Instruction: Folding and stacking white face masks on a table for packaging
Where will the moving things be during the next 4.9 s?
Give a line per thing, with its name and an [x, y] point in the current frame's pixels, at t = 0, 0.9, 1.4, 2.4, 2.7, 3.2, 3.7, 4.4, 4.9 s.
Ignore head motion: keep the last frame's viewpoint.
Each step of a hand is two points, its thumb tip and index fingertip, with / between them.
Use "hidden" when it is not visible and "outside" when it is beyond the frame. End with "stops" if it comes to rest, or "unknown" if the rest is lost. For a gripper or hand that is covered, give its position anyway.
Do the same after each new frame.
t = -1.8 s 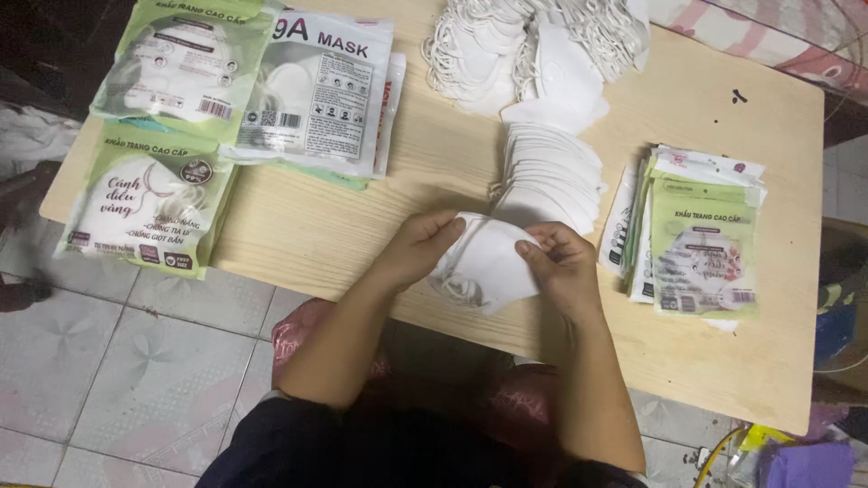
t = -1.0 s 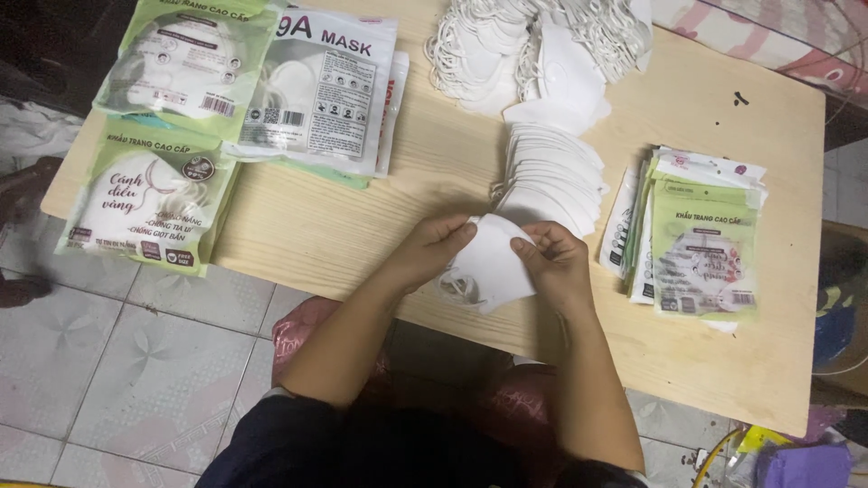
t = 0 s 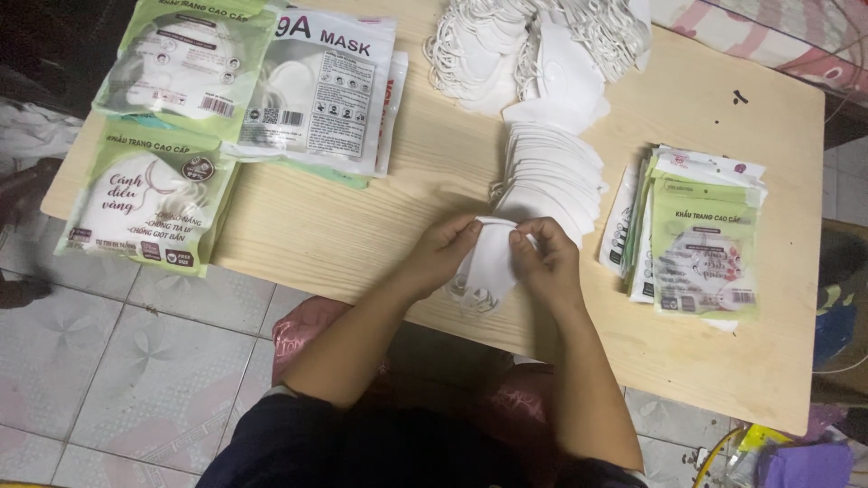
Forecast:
stack of folded white masks: [488, 260] [456, 207] [460, 210] [488, 253] [471, 221] [469, 221] [468, 223] [494, 261] [467, 219]
folded white face mask: [491, 260] [459, 205] [463, 207] hidden hidden hidden hidden hidden hidden
folded white face mask: hidden [527, 227] [531, 220] [493, 255] [474, 219] [472, 221] [471, 222] hidden hidden
folded white face mask: hidden hidden hidden hidden [539, 222] [534, 222] [558, 232] [496, 261] [469, 219]
left hand: [471, 224]/[490, 228] [424, 193]/[436, 172] [432, 194]/[440, 173] [464, 226]/[479, 216] [434, 201]/[448, 187] [434, 200]/[444, 189] [440, 200]/[452, 189] [471, 233]/[484, 224] [432, 199]/[441, 183]
right hand: [514, 237]/[516, 236] [543, 238]/[565, 206] [563, 216]/[573, 215] [517, 238]/[523, 236] [543, 228]/[556, 212] [537, 239]/[562, 210] [579, 225]/[590, 222] [505, 249]/[513, 250] [543, 236]/[566, 208]

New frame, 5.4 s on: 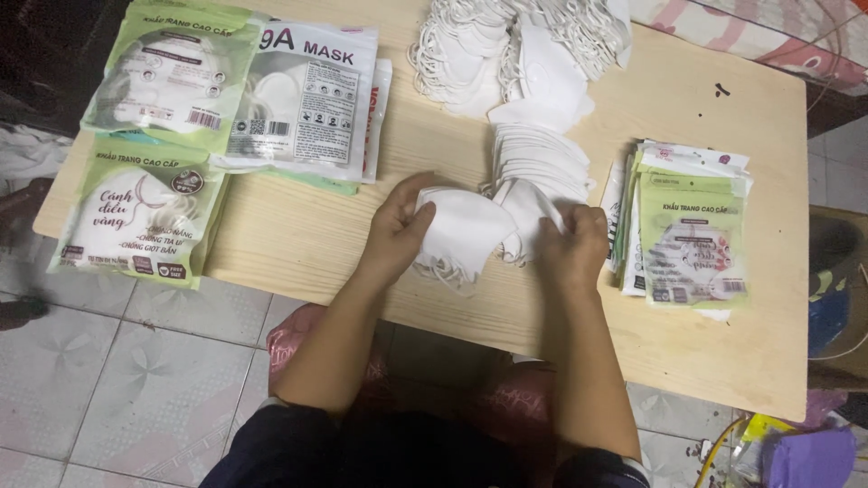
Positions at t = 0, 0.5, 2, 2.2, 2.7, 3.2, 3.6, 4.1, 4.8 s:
stack of folded white masks: [461, 233] [466, 244] [459, 240] [458, 248] [478, 256] [480, 254] [470, 250] [468, 253] [458, 247]
folded white face mask: [528, 214] [562, 221] [463, 237] hidden hidden hidden hidden hidden hidden
folded white face mask: hidden hidden [561, 213] [511, 245] [483, 253] [484, 251] [474, 246] [472, 247] hidden
folded white face mask: hidden hidden hidden hidden [537, 204] [537, 204] [528, 212] [529, 212] [519, 236]
left hand: [431, 204]/[434, 177] [436, 215]/[458, 207] [437, 210]/[446, 206] [444, 214]/[455, 215] [447, 218]/[463, 227] [454, 223]/[464, 223] [449, 220]/[460, 220] [448, 220]/[459, 221] [443, 216]/[458, 212]
right hand: [544, 222]/[560, 219] [583, 210]/[596, 211] [604, 209]/[613, 211] [541, 228]/[548, 220] [515, 237]/[522, 233] [533, 214]/[554, 201] [539, 228]/[565, 209] [566, 216]/[576, 216] [565, 226]/[578, 221]

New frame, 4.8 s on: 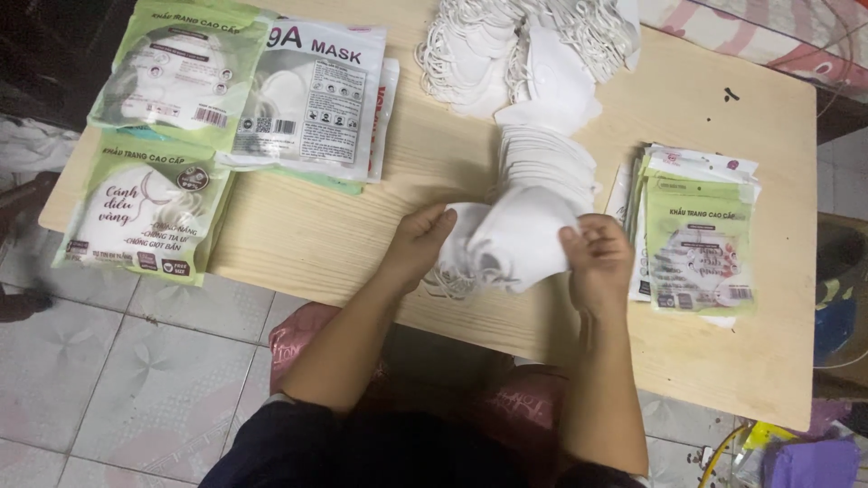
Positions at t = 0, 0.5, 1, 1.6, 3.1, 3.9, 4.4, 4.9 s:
stack of folded white masks: [461, 247] [469, 253] [458, 250] [479, 253] [476, 246] [471, 246] [478, 250] [477, 249]
folded white face mask: [522, 237] [493, 249] [508, 236] [485, 252] [480, 242] [475, 241] hidden hidden
folded white face mask: hidden hidden hidden [544, 200] [541, 216] [556, 227] [486, 249] [483, 244]
right hand: [569, 228]/[582, 223] [529, 237]/[538, 230] [547, 223]/[558, 217] [517, 238]/[522, 233] [572, 216]/[577, 215] [597, 215]/[599, 221] [529, 229]/[534, 230] [552, 226]/[593, 195]

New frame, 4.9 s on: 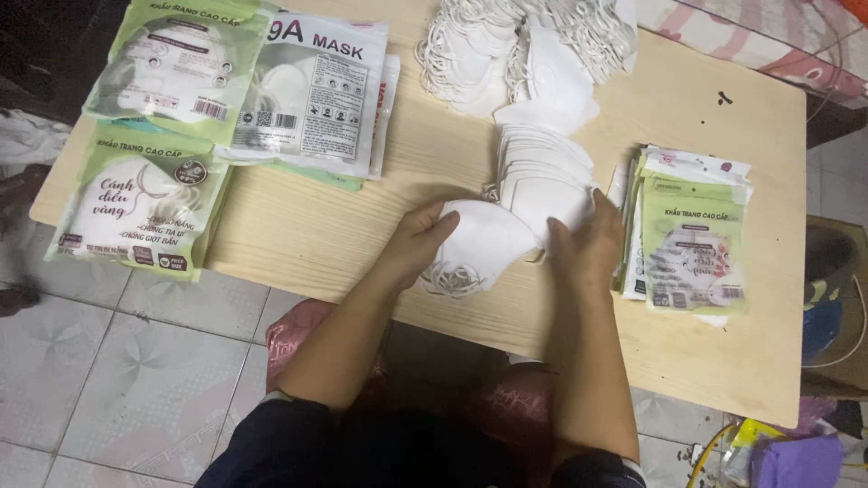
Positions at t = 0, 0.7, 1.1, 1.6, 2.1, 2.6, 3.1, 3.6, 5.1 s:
folded white face mask: [545, 207] [590, 205] [514, 237] [488, 245] [485, 244] [478, 244] hidden hidden hidden
folded white face mask: hidden hidden hidden [547, 196] [543, 203] [550, 205] [548, 226] [497, 234] [482, 254]
right hand: [552, 222]/[595, 192] [633, 210]/[642, 211] [549, 221]/[553, 219] [520, 226]/[524, 226] [550, 224]/[590, 195] [586, 202]/[591, 202] [587, 220]/[595, 212] [538, 227]/[543, 219] [544, 210]/[582, 187]

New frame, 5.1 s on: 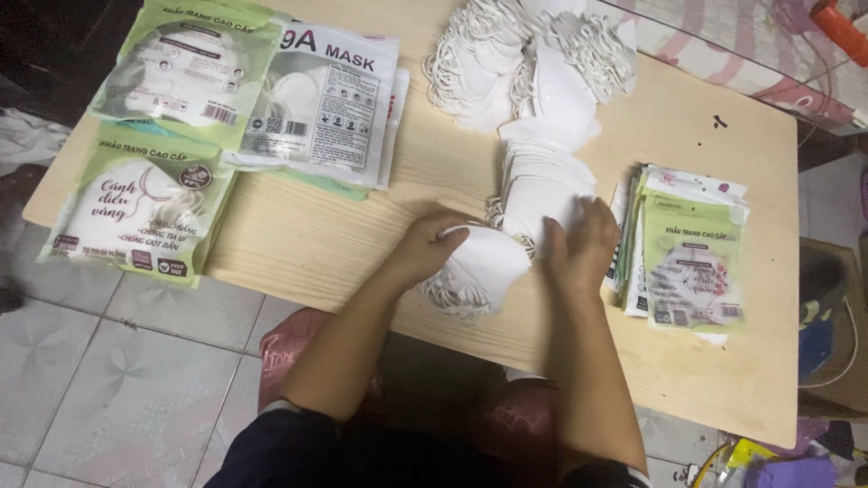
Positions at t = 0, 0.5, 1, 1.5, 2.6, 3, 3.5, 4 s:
folded white face mask: [540, 206] [540, 210] [581, 220] [510, 263] [476, 252] hidden hidden hidden
folded white face mask: hidden hidden hidden [548, 201] [543, 234] [498, 259] [492, 256] [484, 256]
left hand: [464, 233]/[471, 228] [460, 231]/[472, 224] [463, 225]/[461, 213] [460, 223]/[464, 230] [453, 225]/[471, 219] [452, 221]/[473, 225] [460, 228]/[475, 224] [452, 228]/[467, 220]
right hand: [544, 220]/[579, 199] [551, 224]/[579, 206] [614, 228]/[633, 224] [549, 252]/[558, 236] [597, 231]/[602, 225] [542, 239]/[542, 234] [558, 215]/[566, 214] [573, 210]/[582, 205]

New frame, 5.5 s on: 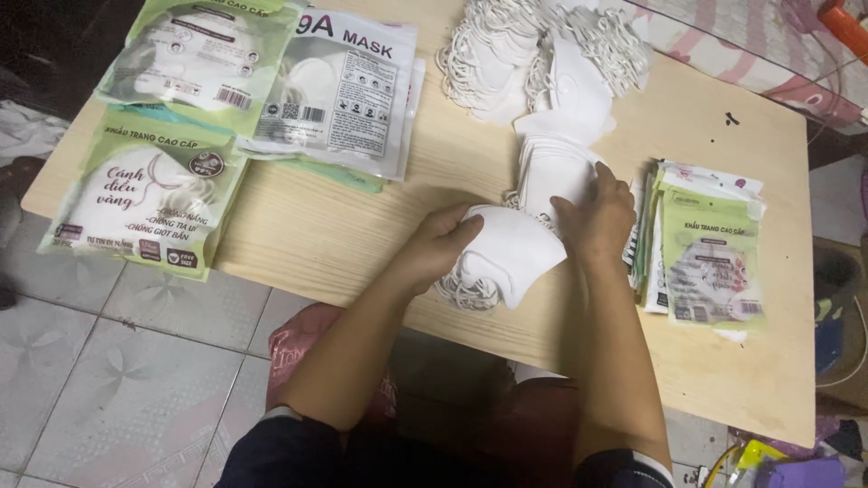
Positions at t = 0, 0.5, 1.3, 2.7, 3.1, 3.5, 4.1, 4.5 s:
stack of folded white masks: [505, 253] [496, 260] [490, 254] [512, 243] [494, 263] [537, 239] [565, 217] [565, 217]
folded white face mask: [557, 183] [560, 190] [506, 246] [495, 230] [452, 192] [456, 191] [489, 241] [486, 229]
folded white face mask: hidden hidden hidden hidden hidden hidden [552, 206] [583, 200]
left hand: [475, 216]/[491, 218] [476, 223]/[482, 210] [474, 193]/[481, 206] [461, 196]/[473, 184] [401, 175]/[409, 162] [404, 174]/[413, 161] [464, 208]/[475, 204] [462, 203]/[478, 200]
right hand: [556, 206]/[598, 170] [576, 200]/[598, 178] [545, 231]/[549, 225] [534, 221]/[541, 220] [484, 266]/[510, 217] [513, 252]/[535, 207] [563, 217]/[589, 192] [617, 209]/[626, 205]

